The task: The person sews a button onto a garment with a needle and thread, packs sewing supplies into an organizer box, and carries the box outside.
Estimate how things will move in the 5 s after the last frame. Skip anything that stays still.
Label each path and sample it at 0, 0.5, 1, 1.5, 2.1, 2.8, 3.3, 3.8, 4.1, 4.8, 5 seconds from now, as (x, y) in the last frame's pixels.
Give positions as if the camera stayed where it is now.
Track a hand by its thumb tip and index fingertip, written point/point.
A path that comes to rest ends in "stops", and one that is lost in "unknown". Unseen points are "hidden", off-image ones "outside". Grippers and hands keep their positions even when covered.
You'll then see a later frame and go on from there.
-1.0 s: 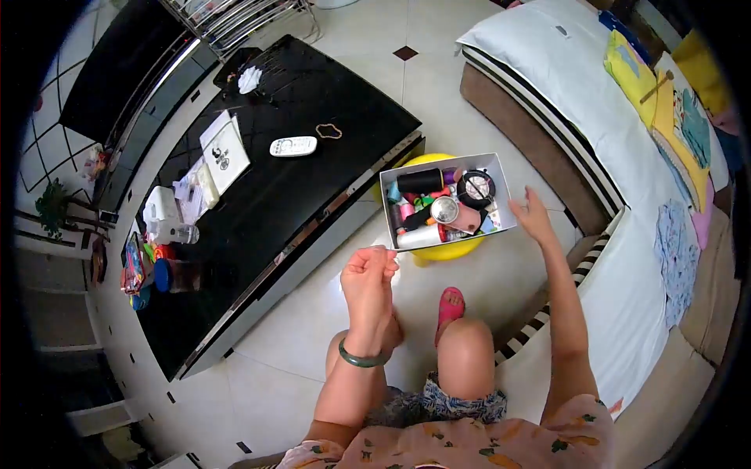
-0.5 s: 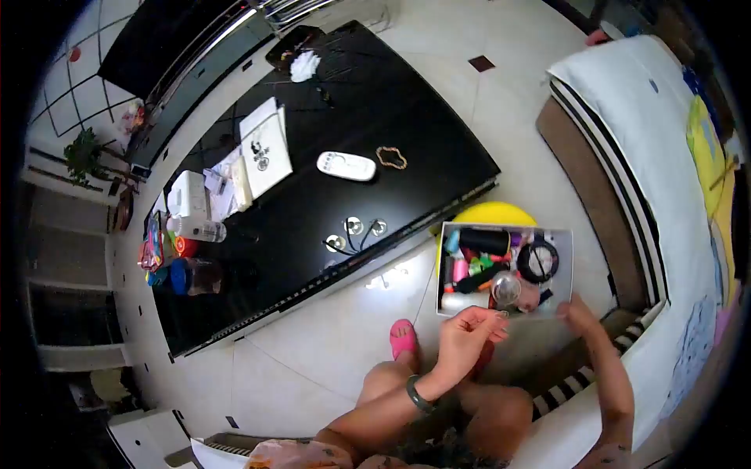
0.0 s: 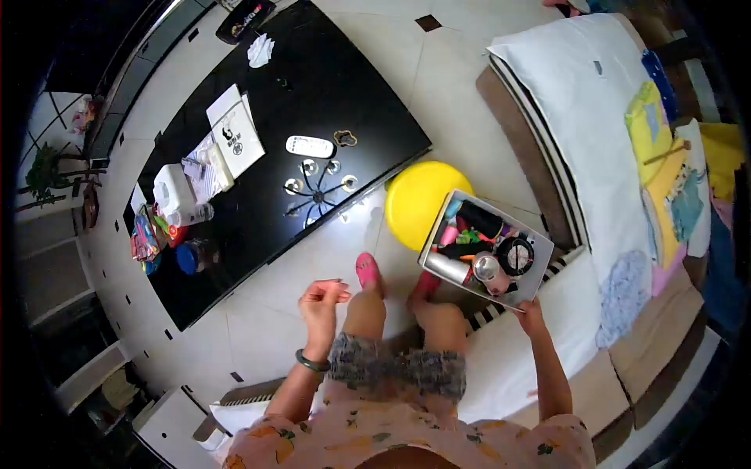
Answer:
white box of sewing supplies: (487, 250) (650, 282) (704, 182) hidden (651, 12) hidden hidden hidden hidden hidden hidden
dark-framed eyeglasses: hidden hidden hidden hidden (414, 22) outside hidden hidden hidden hidden hidden
right hand: (517, 306)/(519, 295) (611, 353)/(604, 348) (671, 260)/(673, 263) (699, 216)/(690, 216) (677, 141)/(669, 138) outside outside unknown

